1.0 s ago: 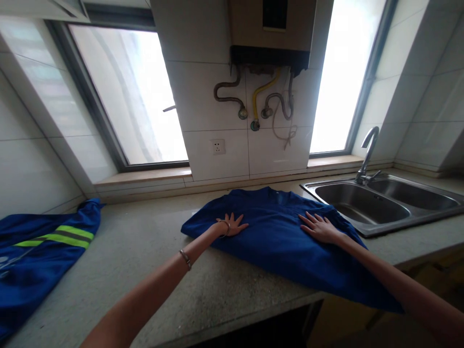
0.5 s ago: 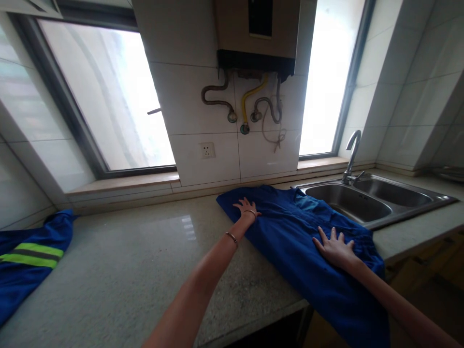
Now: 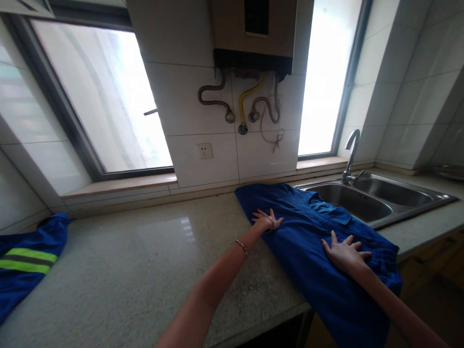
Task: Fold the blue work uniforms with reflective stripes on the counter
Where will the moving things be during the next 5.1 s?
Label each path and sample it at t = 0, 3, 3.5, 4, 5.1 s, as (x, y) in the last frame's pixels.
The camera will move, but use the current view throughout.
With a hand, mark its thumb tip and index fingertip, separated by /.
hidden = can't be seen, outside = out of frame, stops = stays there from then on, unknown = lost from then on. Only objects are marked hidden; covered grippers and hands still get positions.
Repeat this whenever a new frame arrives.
folded blue work garment: (323, 246) (335, 248) stops
blue jacket with reflective stripes: (22, 271) hidden (146, 150) (180, 175) (177, 208)

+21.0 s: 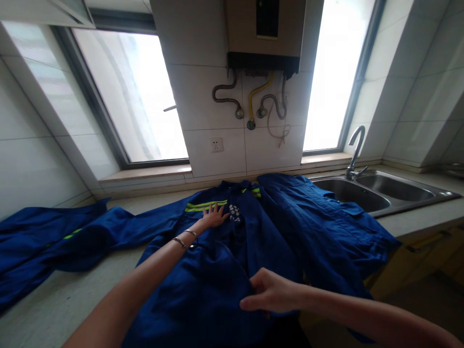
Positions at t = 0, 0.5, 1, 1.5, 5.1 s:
blue jacket with reflective stripes: (225, 261) (227, 257) (231, 255) (232, 248) (236, 244)
right hand: (243, 310)/(255, 313) (260, 339)/(271, 338) (251, 214)/(250, 203) (250, 183)/(249, 183) (244, 178)/(242, 180)

